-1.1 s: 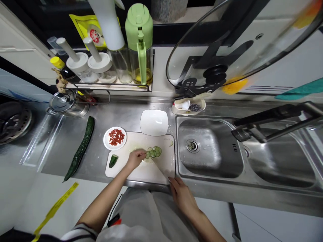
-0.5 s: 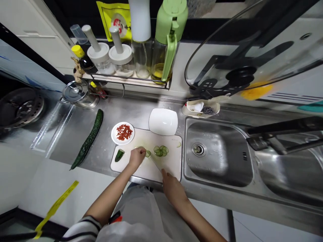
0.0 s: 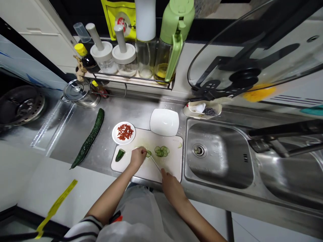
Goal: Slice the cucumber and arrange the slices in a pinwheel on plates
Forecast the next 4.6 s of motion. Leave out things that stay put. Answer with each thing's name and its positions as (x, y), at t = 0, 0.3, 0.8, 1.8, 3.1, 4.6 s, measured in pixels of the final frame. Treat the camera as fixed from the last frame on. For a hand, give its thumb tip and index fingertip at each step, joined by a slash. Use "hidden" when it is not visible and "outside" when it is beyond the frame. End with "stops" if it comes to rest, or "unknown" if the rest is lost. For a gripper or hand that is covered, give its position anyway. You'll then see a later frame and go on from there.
kitchen knife: (157, 165) (157, 165) (159, 169) (157, 164) (164, 173) (164, 172)
thin cucumber slice: (148, 154) (149, 154) (149, 155) (149, 154) hidden (138, 149)
right hand: (167, 179)/(162, 172) (167, 179)/(162, 171) (169, 182)/(163, 174) (167, 180)/(163, 171) (177, 191)/(169, 183) (178, 191)/(171, 186)

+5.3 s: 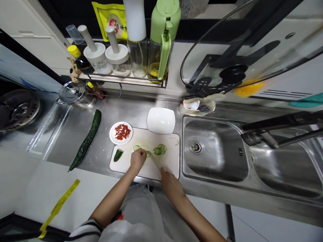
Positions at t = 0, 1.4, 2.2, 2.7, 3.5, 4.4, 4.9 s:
thin cucumber slice: (148, 154) (148, 154) (137, 148) stops
thin cucumber slice: hidden hidden hidden hidden (155, 149) (150, 153) (150, 153)
left hand: (144, 153)/(146, 154) (144, 152)/(146, 155) (132, 146)/(134, 147) (152, 151)/(152, 147) (154, 152)/(157, 148) (146, 153)/(147, 155) (146, 152)/(147, 154)
right hand: (168, 178)/(162, 172) (170, 182)/(164, 174) (174, 186)/(167, 176) (174, 186)/(167, 177) (174, 185)/(167, 179) (173, 182)/(166, 176) (170, 177)/(163, 171)

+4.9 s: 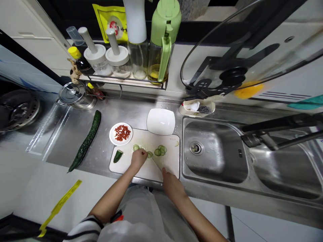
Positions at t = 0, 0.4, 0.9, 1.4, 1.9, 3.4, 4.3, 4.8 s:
kitchen knife: (159, 166) (159, 167) (163, 172) (163, 172) (163, 172) (164, 174) (162, 171) (161, 167)
thin cucumber slice: (150, 155) (150, 155) (150, 154) (139, 149) (138, 148) stops
thin cucumber slice: hidden hidden hidden hidden hidden (158, 152) (151, 155) (151, 155)
left hand: (145, 153)/(147, 155) (145, 153)/(147, 155) (147, 153)/(148, 155) (135, 149)/(136, 151) (136, 148)/(136, 146) (156, 155)/(158, 154) (147, 155)/(149, 153) (146, 154)/(148, 152)
right hand: (170, 178)/(163, 172) (168, 177)/(163, 170) (176, 190)/(168, 180) (177, 189)/(169, 176) (176, 189)/(169, 178) (177, 188)/(169, 180) (177, 190)/(169, 180) (172, 180)/(166, 175)

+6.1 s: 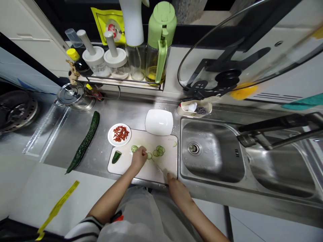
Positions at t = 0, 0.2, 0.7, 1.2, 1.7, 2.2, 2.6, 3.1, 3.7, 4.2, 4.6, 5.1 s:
thin cucumber slice: (149, 155) (145, 154) (137, 150) stops
thin cucumber slice: hidden hidden hidden hidden hidden (160, 152) (154, 153) (149, 155) stops
left hand: (144, 155)/(146, 152) (140, 153)/(142, 150) (132, 149)/(132, 147) (136, 149)/(137, 145) (157, 152)/(161, 150) (157, 152)/(160, 151) (151, 154)/(153, 154) (146, 156)/(147, 156) stops

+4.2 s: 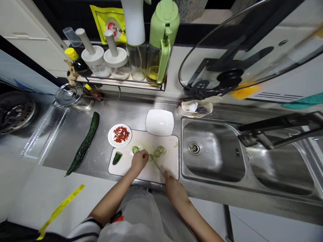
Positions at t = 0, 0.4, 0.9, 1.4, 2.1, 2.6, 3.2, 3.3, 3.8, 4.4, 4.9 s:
thin cucumber slice: (150, 157) (151, 157) (151, 157) (150, 157) (149, 156) (137, 150) stops
thin cucumber slice: (157, 153) (157, 153) (157, 153) (157, 153) (157, 153) (157, 153) (157, 153) (157, 153) (158, 154) (155, 154) (150, 156)
left hand: (146, 156)/(148, 156) (146, 156)/(148, 157) (146, 156)/(149, 157) (146, 156)/(149, 156) (145, 156)/(147, 156) (134, 150)/(135, 151) (141, 150)/(143, 147) (148, 152)/(150, 149) (155, 154)/(157, 152) (151, 154)/(153, 154) (146, 155)/(148, 157)

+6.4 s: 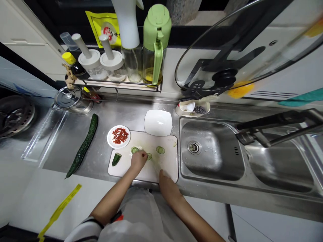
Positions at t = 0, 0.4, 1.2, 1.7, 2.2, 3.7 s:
thin cucumber slice: (149, 156) (148, 156) (136, 150) stops
thin cucumber slice: (159, 149) (159, 149) (159, 149) (159, 149) (161, 150) (150, 155)
left hand: (145, 155)/(147, 156) (145, 155)/(146, 157) (131, 150)/(133, 152) (145, 149)/(146, 145) (159, 151)/(162, 148) (145, 155)/(148, 155)
right hand: (166, 179)/(162, 172) (172, 184)/(166, 178) (173, 185)/(166, 177) (173, 184)/(167, 175) (173, 183)/(168, 176) (171, 178)/(165, 174)

